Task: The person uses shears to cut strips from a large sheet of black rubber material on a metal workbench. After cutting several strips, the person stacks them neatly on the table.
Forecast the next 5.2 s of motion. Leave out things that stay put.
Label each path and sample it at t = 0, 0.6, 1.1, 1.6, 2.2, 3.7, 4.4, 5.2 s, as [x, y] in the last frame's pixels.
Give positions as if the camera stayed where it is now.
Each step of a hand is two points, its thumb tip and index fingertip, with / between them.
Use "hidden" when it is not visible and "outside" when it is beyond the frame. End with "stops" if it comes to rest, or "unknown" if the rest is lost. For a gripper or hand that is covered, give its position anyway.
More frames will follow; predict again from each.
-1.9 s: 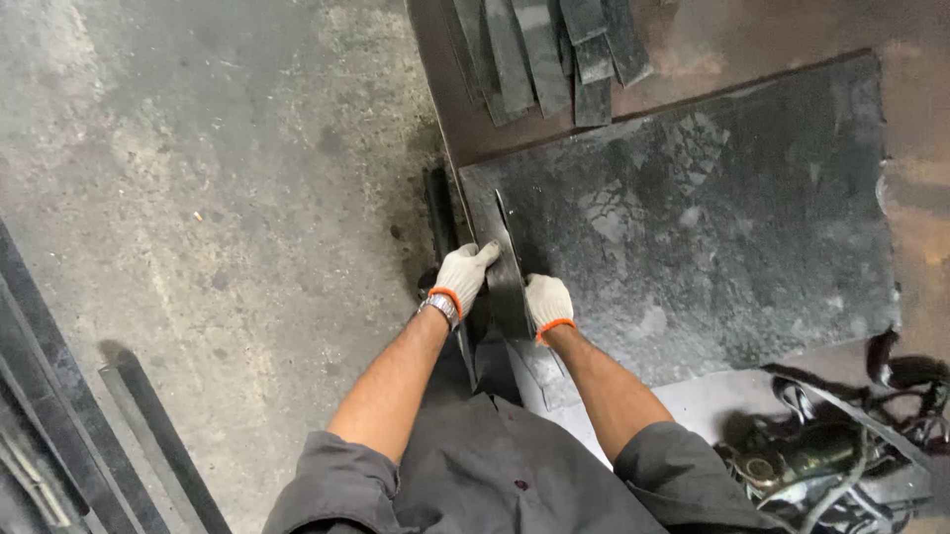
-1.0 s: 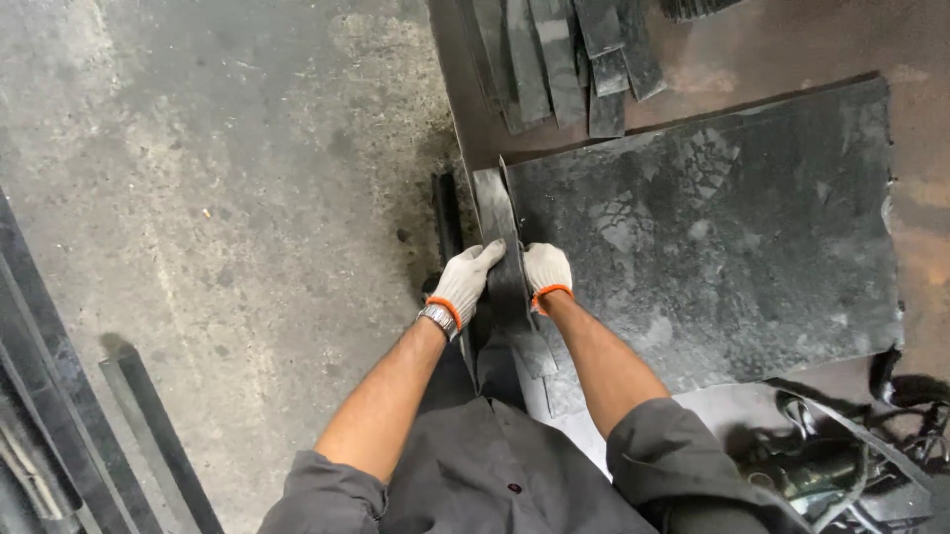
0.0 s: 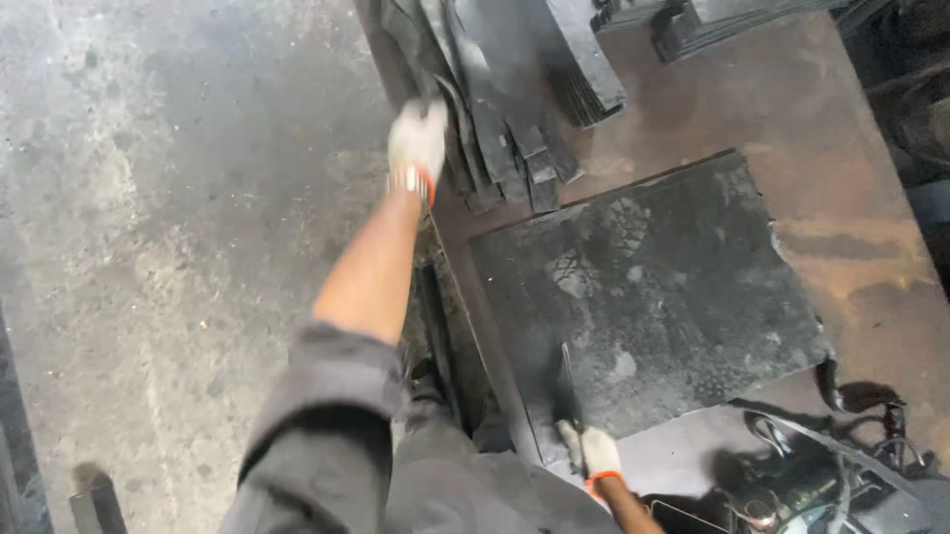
metal shears: [573, 400] [583, 438] [591, 482] [597, 478] [592, 485] [648, 499] [533, 463] [547, 460]
large black rubber sheet: [646, 309] [639, 294] [632, 297] [625, 308] [627, 305] [612, 316] [621, 322] [621, 322]
long thin rubber scrap: [839, 449] [839, 449] [839, 449] [839, 449] [839, 449] [839, 449] [832, 448] outside
left hand: [437, 101]/[429, 102] [530, 384]/[507, 381] [524, 391]/[508, 397] [526, 407]/[513, 392] [520, 387]/[498, 387] [495, 389]/[479, 387] [545, 420]/[543, 440] [558, 412]/[559, 429]
right hand: [558, 421]/[567, 447] [572, 453]/[575, 477] [577, 502]/[582, 524] [582, 499]/[586, 514] [575, 504]/[581, 522] [634, 506]/[628, 532] [736, 437]/[752, 416] outside

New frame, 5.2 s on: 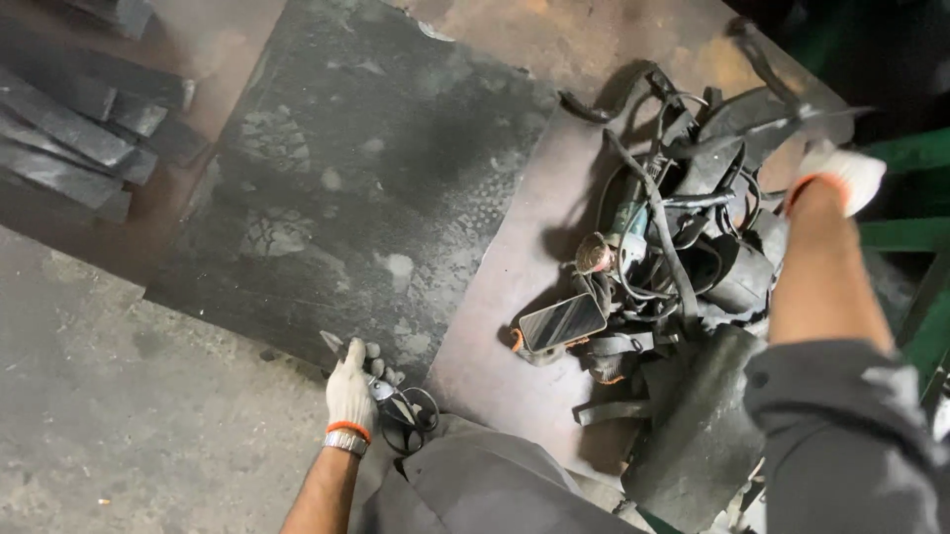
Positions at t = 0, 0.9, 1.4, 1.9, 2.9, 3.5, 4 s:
metal shears: [377, 387] [440, 384] [501, 388] [487, 393] [458, 405] [443, 405] [445, 397]
large black rubber sheet: [349, 193] [349, 193] [360, 210] [364, 195] [372, 214] stops
left hand: [355, 340]/[371, 352] [412, 369]/[414, 350] [341, 378]/[337, 383] [330, 370]/[335, 377] [397, 388]/[396, 405] [396, 388]/[396, 408] [395, 391]/[391, 402]
right hand: [710, 151]/[742, 155] [451, 425]/[465, 392] [519, 423]/[538, 404] [489, 416]/[520, 418] [459, 429]/[490, 426] [442, 423]/[476, 418] [449, 419]/[476, 408]

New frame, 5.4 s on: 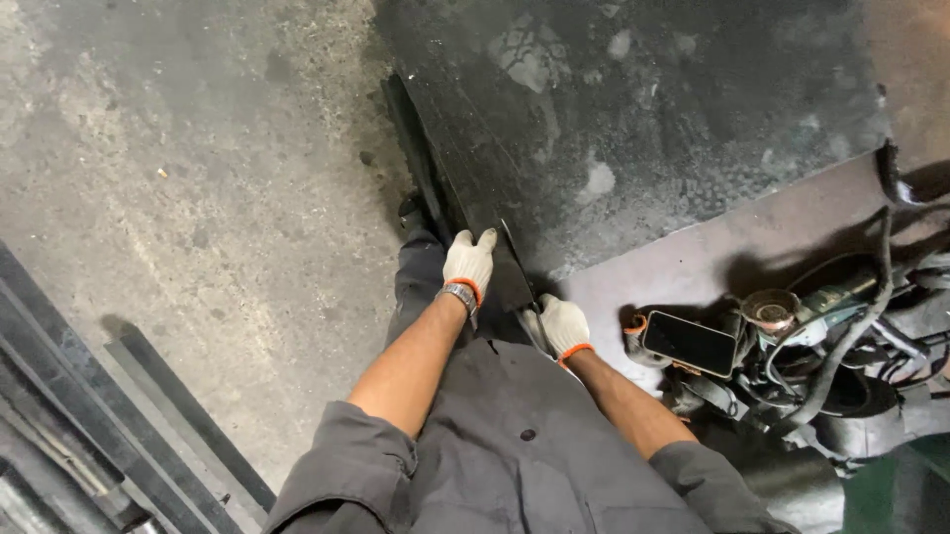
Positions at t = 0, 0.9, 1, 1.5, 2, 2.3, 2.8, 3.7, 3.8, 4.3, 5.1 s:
metal shears: [525, 282] [515, 236] [513, 239] [511, 236] [498, 192] [497, 200] [504, 208] [480, 156] [480, 158] [482, 149] [464, 119]
large black rubber sheet: [631, 96] [637, 77] [634, 81] [634, 86] [630, 80] [633, 89] [652, 95] [641, 89] stops
black rubber strip: [482, 237] [480, 204] [479, 208] [479, 208] [473, 192] [474, 194] [473, 199] [460, 166] [462, 167] [460, 163] [455, 151]
left hand: [492, 230]/[474, 238] [484, 211]/[468, 220] [476, 190]/[461, 201] [470, 187]/[461, 195] [466, 176]/[457, 189] [455, 145]/[441, 157] [451, 143]/[441, 154] [433, 98]/[416, 110] [434, 101]/[417, 113] [433, 99]/[419, 109] [414, 57]/[401, 75]
right hand: [524, 310]/[542, 313] [517, 263]/[531, 270] [512, 266]/[528, 273] [515, 267]/[528, 273] [503, 227]/[514, 233] [498, 226]/[513, 236] [507, 232]/[519, 241] [477, 185]/[499, 199] [478, 187]/[499, 199] [488, 173]/[505, 189] [466, 149]/[486, 160]

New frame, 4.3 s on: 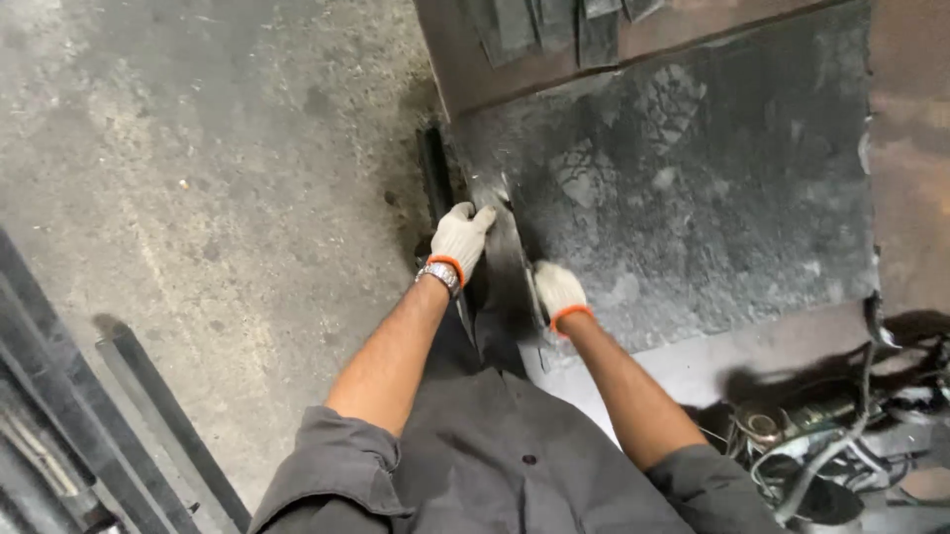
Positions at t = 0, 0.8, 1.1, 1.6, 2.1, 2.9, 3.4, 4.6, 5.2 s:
metal shears: [522, 245] [511, 219] [509, 218] [508, 172] [505, 171] [600, 341] [609, 361] [605, 403] [614, 419]
black rubber strip: [499, 252] [496, 241] [495, 238] [501, 235] [500, 232] outside outside outside hidden
left hand: [493, 212]/[473, 209] [480, 172]/[461, 176] [475, 168]/[457, 170] [478, 171]/[467, 181] [482, 174]/[481, 178] outside [547, 286]/[521, 278] [519, 298]/[499, 293] [519, 302]/[496, 288]
right hand: [527, 271]/[538, 282] [511, 248]/[525, 256] [516, 247]/[527, 257] [507, 203]/[519, 215] [498, 207]/[515, 219] [583, 362]/[586, 388] [597, 382]/[590, 393] [591, 426]/[595, 441] [599, 435]/[606, 451]

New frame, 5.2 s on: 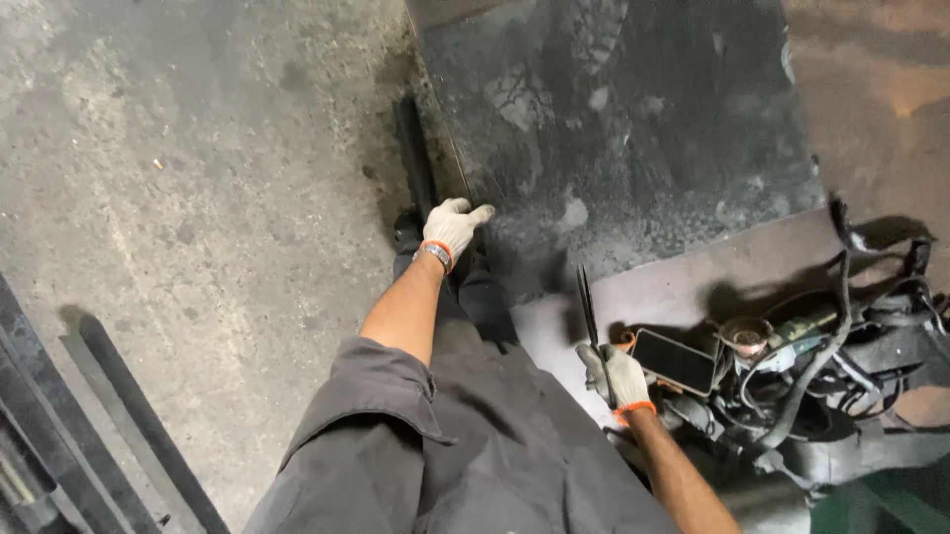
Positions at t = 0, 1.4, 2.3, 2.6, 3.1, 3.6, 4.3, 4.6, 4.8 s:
metal shears: [594, 332] [556, 340] [542, 329] [535, 326] [539, 314] [531, 292] [535, 290] [520, 256] [518, 249]
black rubber strip: hidden hidden hidden hidden [506, 276] [502, 264] [500, 249] [496, 240] [494, 234]
left hand: [490, 211]/[468, 208] [522, 296]/[499, 304] [522, 296]/[498, 303] [519, 297]/[495, 298] [515, 286]/[500, 295] [504, 241]/[483, 247] [501, 239]/[486, 247] [502, 239]/[489, 247] [494, 210]/[479, 222]
right hand: [580, 348]/[588, 368] [545, 360]/[566, 382] [540, 355]/[552, 352] [535, 355]/[550, 357] [529, 333]/[542, 361] [526, 318]/[538, 324] [536, 323]/[540, 327] [528, 287]/[532, 287] [516, 283]/[527, 286]

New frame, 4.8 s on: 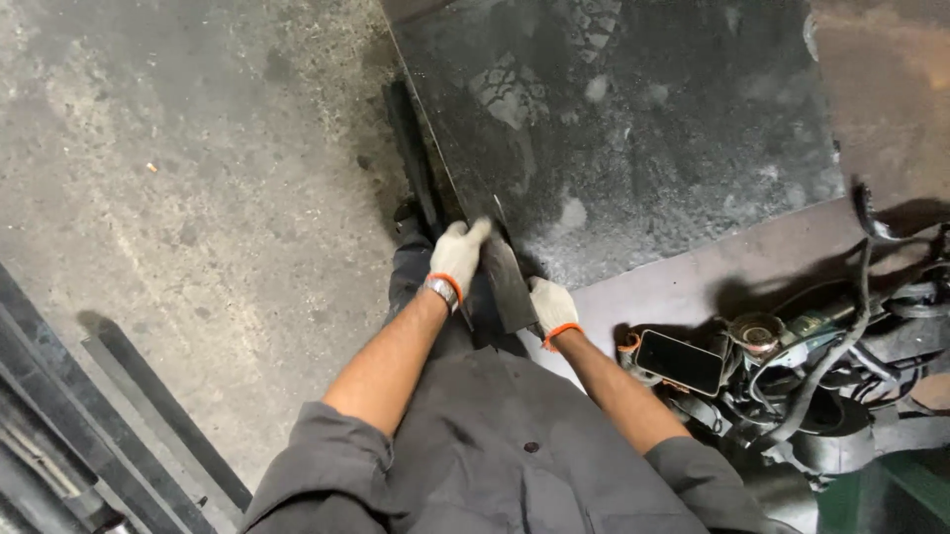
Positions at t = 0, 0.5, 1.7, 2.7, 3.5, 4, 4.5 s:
metal shears: [517, 255] [514, 258] [499, 224] [483, 175] [481, 130] [473, 131] [467, 88]
large black rubber sheet: [623, 122] [626, 126] [617, 120] [623, 103] [629, 98] [627, 99] [642, 100]
black rubber strip: [490, 245] [488, 240] [469, 209] [458, 171] [461, 152] [456, 155] [456, 136]
left hand: [488, 222]/[474, 231] [479, 211]/[466, 219] [462, 173]/[454, 181] [447, 123]/[426, 131] [441, 89]/[436, 115] [429, 69]/[421, 84] [426, 67]/[414, 82]
right hand: [515, 291]/[528, 292] [522, 287]/[529, 291] [503, 249]/[513, 256] [484, 202]/[500, 213] [480, 162]/[493, 174] [473, 160]/[489, 172] [471, 118]/[488, 138]

